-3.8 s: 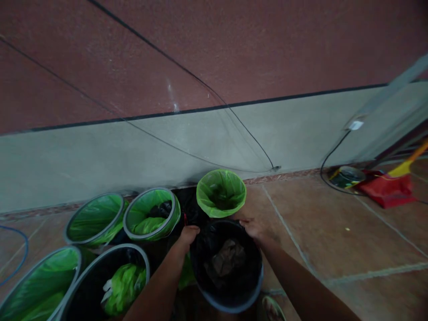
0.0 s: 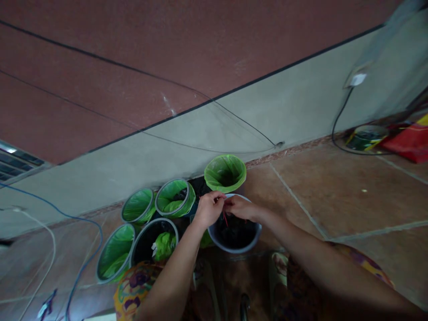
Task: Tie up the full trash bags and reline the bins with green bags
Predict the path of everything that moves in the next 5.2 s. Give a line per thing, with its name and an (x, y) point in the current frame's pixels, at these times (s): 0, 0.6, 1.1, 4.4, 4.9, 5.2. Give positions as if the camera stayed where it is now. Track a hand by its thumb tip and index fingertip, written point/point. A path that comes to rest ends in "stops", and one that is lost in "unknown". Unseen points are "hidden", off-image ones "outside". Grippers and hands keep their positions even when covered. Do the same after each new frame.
left hand: (222, 199)/(226, 199) (224, 207)/(228, 212) (224, 207)/(227, 214) (227, 216)/(230, 213) (229, 216)/(231, 211) (227, 218)/(227, 215)
right hand: (224, 211)/(223, 213) (232, 191)/(232, 197) (244, 226)/(245, 226) (232, 203)/(231, 204) unknown

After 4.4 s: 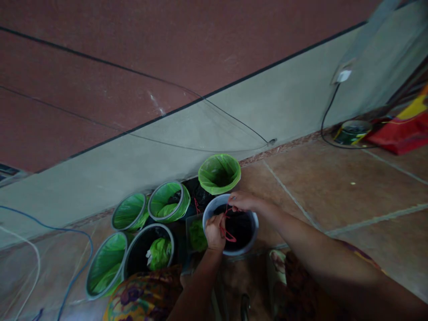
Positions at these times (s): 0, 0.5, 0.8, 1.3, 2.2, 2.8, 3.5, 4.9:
left hand: (223, 219)/(227, 215) (225, 218)/(227, 212) (223, 221)/(224, 217) (225, 214)/(227, 223) (230, 214)/(234, 219) (231, 217)/(229, 215) (226, 214)/(229, 210) (223, 225)/(218, 210)

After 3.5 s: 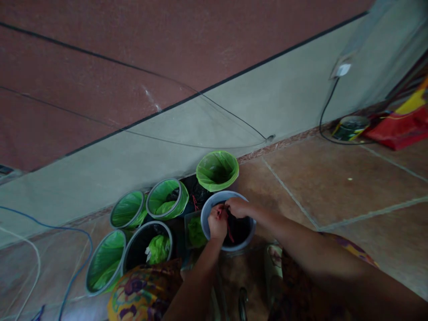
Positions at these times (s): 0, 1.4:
left hand: (223, 211)/(227, 206) (221, 222)/(216, 206)
right hand: (229, 211)/(226, 212) (235, 203)/(230, 195)

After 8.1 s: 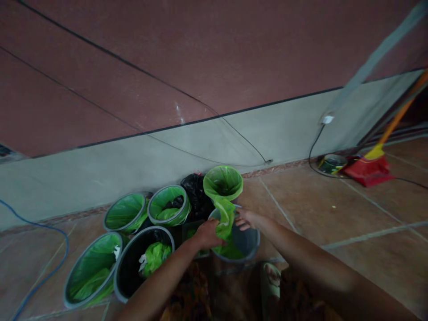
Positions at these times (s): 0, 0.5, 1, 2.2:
green trash bag: (225, 219) (228, 226) (239, 240) (234, 244)
left hand: (225, 242)/(222, 230) (206, 231)/(209, 234) (214, 236)/(218, 236) (206, 234)/(203, 222)

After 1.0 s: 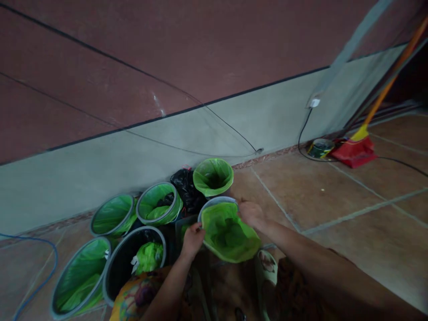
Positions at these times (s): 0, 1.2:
left hand: (203, 232)/(208, 230) (195, 230)/(193, 218)
right hand: (236, 214)/(227, 205) (216, 209)/(216, 205)

